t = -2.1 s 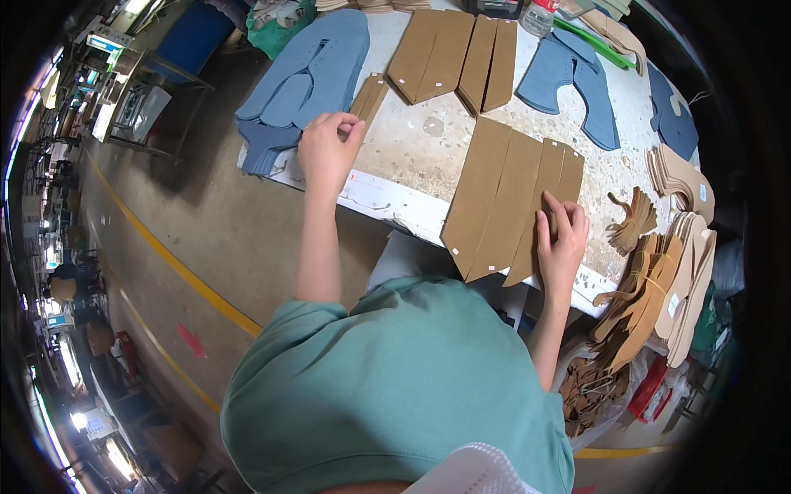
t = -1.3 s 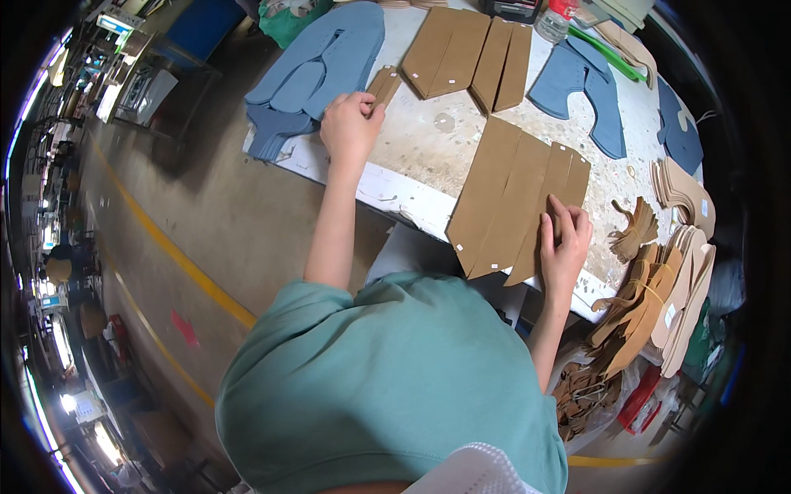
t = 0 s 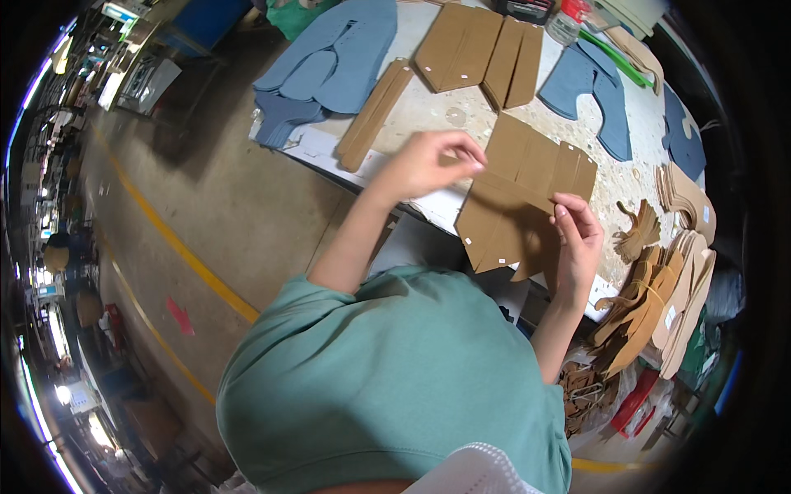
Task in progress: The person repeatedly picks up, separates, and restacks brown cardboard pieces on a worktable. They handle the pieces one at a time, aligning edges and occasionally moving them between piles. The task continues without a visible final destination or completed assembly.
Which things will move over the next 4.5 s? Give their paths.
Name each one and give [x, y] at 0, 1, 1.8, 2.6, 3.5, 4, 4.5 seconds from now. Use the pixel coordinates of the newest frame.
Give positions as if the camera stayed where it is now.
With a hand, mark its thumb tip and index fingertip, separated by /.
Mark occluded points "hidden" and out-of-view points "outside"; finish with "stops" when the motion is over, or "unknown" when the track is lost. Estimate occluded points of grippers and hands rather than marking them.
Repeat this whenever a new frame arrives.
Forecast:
thin brown strip: [515, 189] [528, 188] [528, 188] [528, 188] [528, 188] [531, 189] [536, 190]
thin brown strip: hidden [368, 116] [482, 221] [519, 203] [526, 190] [529, 189] [532, 193]
left hand: [476, 168]/[479, 161] [356, 123]/[341, 122] [471, 215]/[477, 206] [441, 146]/[439, 142] [476, 161]/[481, 156] [482, 163]/[485, 157] [481, 174]/[491, 162]
right hand: [557, 207]/[552, 197] [594, 218]/[593, 211] [514, 232]/[507, 201] [596, 241]/[598, 236] [575, 221]/[577, 215] [574, 220]/[579, 214] [577, 220]/[584, 220]

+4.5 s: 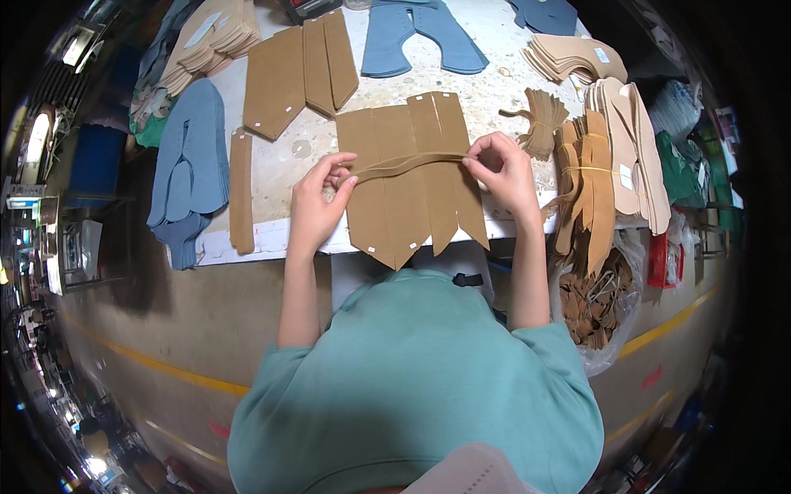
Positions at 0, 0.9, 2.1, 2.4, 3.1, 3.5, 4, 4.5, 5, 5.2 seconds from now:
thin brown strip: [410, 164] [496, 155] [492, 132] [510, 126] [514, 147] stops
tied bundle of thin brown strips: [543, 122] [532, 103] [539, 96] [539, 96] [532, 82] [539, 95] stops
narrow brown pointed piece: [462, 175] [462, 175] [462, 175] [462, 175] [462, 175] [462, 175] [461, 164] [439, 163] [434, 165] [434, 166]
left hand: [352, 182]/[355, 165] [486, 240]/[504, 230] [424, 197]/[433, 195] [422, 198]/[432, 196] [421, 197]/[431, 195] [408, 203]/[416, 189] [334, 174]/[338, 163] [327, 173]/[332, 168] stops
right hand: [470, 157]/[477, 152] [508, 91]/[519, 75] [495, 155]/[496, 139] [513, 146]/[515, 135] [518, 101]/[523, 95] [501, 141]/[495, 112] [471, 176]/[469, 147] [448, 176]/[446, 145] [444, 182]/[441, 152] [454, 184]/[459, 137]

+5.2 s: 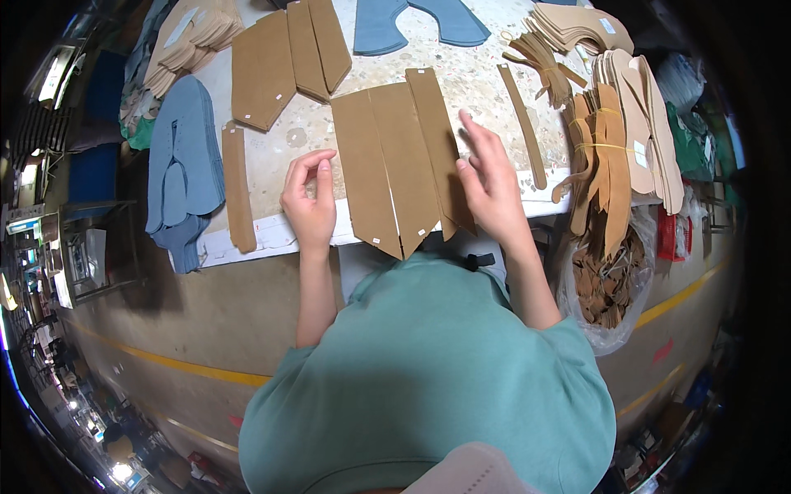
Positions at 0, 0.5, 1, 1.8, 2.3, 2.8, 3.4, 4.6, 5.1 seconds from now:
thin brown strip: [525, 125] [525, 125] [525, 125] [529, 106] [516, 121] [516, 121] [516, 121] [516, 121] [531, 108]
narrow brown pointed piece: [439, 146] [438, 150] [503, 133] [507, 125] stops
narrow brown pointed piece: [439, 182] [435, 182] [503, 168] hidden hidden hidden hidden hidden hidden
wide brown pointed piece: [363, 170] [363, 170] [363, 170] [363, 170] [363, 170] [361, 176] [399, 159] [465, 130] [452, 129]
wide brown pointed piece: [405, 165] [405, 165] [405, 165] [405, 165] [405, 165] [402, 168] [407, 240] [474, 207] [463, 211]
left hand: [324, 161]/[329, 156] [321, 162]/[326, 156] [322, 162]/[328, 156] [323, 163]/[329, 157] [340, 202]/[328, 175] [353, 198]/[346, 167] [364, 204]/[351, 171] [418, 192]/[419, 163] [424, 181]/[432, 171]
right hand: [462, 164]/[464, 114] [451, 157]/[443, 123] [515, 138]/[502, 114] [527, 132]/[531, 110] [492, 142]/[493, 114] [423, 171]/[414, 141] [416, 165]/[409, 130] [483, 144]/[475, 119] [524, 145]/[529, 123]

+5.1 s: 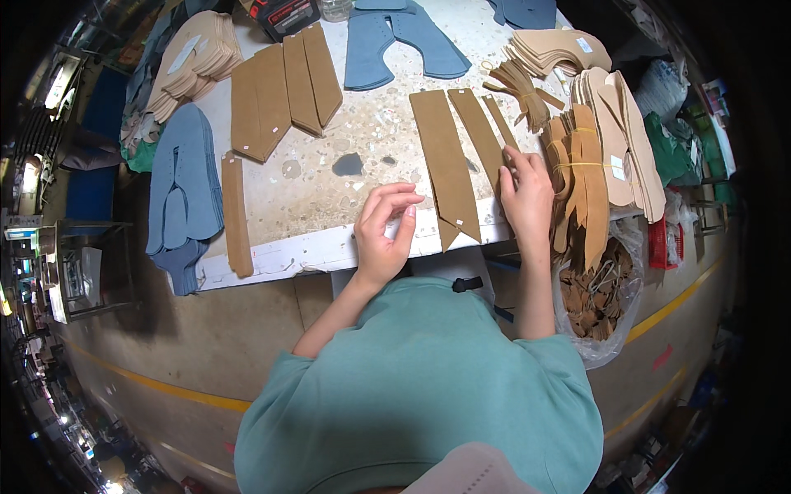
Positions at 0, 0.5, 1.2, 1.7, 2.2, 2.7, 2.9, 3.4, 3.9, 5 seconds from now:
thin brown strip: [507, 135] [514, 153] stops
narrow brown pointed piece: [323, 75] [323, 75] [323, 75] [317, 72] [315, 71] [373, 165] [390, 167] [404, 168] [408, 178] [397, 170]
narrow brown pointed piece: [300, 84] [300, 84] [300, 84] [300, 84] [300, 84] [300, 84] [290, 81] [301, 82] [362, 183] [361, 181]
left hand: [410, 209]/[417, 200] [391, 196]/[397, 189] [330, 106]/[324, 97] [324, 104]/[320, 101] [327, 114]/[324, 112] [325, 116]/[316, 115] [325, 120]/[311, 115] [336, 114]/[334, 105] [391, 251]/[397, 242] [270, 133]/[264, 130]
right hand: [505, 170]/[510, 149] [480, 170]/[482, 147] [422, 184]/[420, 164] [421, 184]/[419, 164] [421, 181]/[417, 159] [402, 186]/[390, 160] [412, 190]/[402, 167] [432, 188]/[422, 166] [433, 218]/[427, 187] [399, 201]/[396, 180]

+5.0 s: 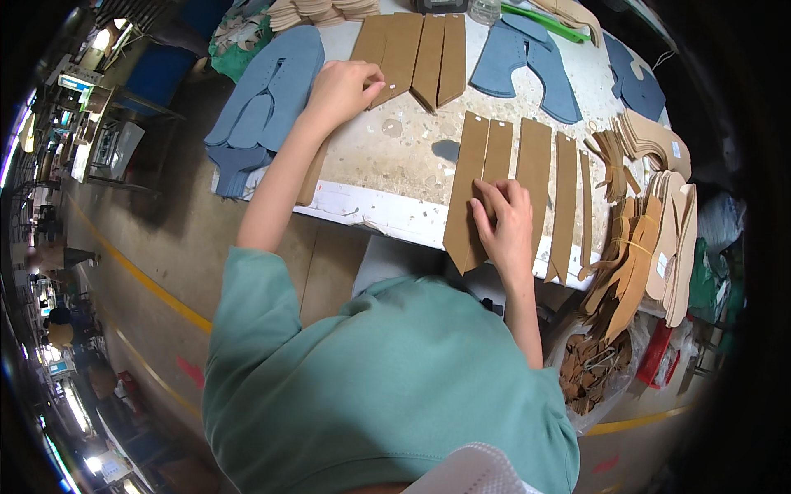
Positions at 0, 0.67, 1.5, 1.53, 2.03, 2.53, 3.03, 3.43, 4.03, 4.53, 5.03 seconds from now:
narrow brown pointed piece: [496, 175] [496, 175] [496, 175] [496, 175] [496, 175] [496, 175] [496, 175] [496, 175] [493, 192] [495, 162] [496, 166]
narrow brown pointed piece: [467, 183] [467, 183] [467, 183] [467, 183] [467, 183] [467, 183] [467, 183] [467, 183] [467, 183] [460, 177] [460, 159]
wide brown pointed piece: [398, 57] [402, 53] [430, 153] [431, 157] [425, 178] [433, 186] [433, 187] [434, 185] [437, 165] [435, 172] [432, 182]
wide brown pointed piece: [370, 44] [370, 44] [370, 44] [370, 44] [379, 59] [416, 111] [385, 178] [397, 181] [399, 161] [397, 146] [394, 178]
left hand: [385, 87]/[380, 82] [387, 80]/[384, 76] [358, 68]/[345, 57] [361, 69]/[348, 59] [355, 37]/[358, 27] [346, 90]/[352, 50] [358, 204]/[364, 176] [374, 204]/[383, 176] [443, 230]/[453, 201] [433, 202]/[436, 167] [327, 138]/[316, 135]
right hand: [476, 204]/[481, 184] [473, 209]/[478, 185] [444, 194]/[444, 177] [446, 201]/[447, 184] [435, 206]/[436, 177] [444, 214]/[443, 187] [446, 203]/[449, 166] [447, 193]/[446, 154] [495, 215]/[501, 186] [468, 193]/[471, 166] [454, 196]/[456, 171]

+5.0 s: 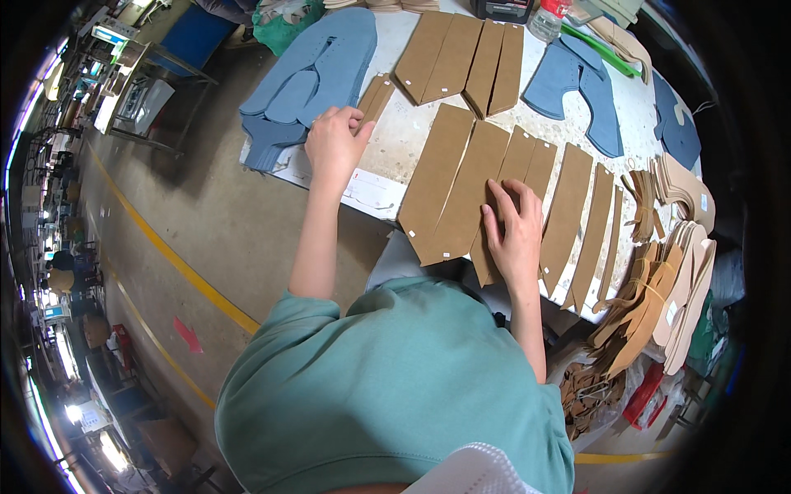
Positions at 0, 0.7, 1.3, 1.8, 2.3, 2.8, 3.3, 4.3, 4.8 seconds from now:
thin brown strip: [372, 105] [372, 105] [475, 192] [460, 174] [475, 180] [475, 180] [475, 180] [481, 182] [482, 183]
thin brown strip: hidden hidden hidden [373, 99] [359, 134] [426, 194] [469, 199] [480, 189] [482, 185]
left hand: [369, 126]/[358, 120] [371, 125]/[361, 114] [441, 192]/[448, 188] [378, 134]/[373, 130] [344, 147]/[331, 141] [398, 196]/[398, 187] [427, 183]/[426, 179] [414, 173]/[416, 164] [421, 166]/[427, 157]
right hand: [489, 208]/[495, 183] [488, 209]/[494, 186] [509, 200]/[496, 173] [526, 192]/[519, 184] [547, 191]/[546, 180] [495, 219]/[488, 199] [524, 215]/[526, 207] [538, 217]/[543, 211] [538, 204]/[540, 200]

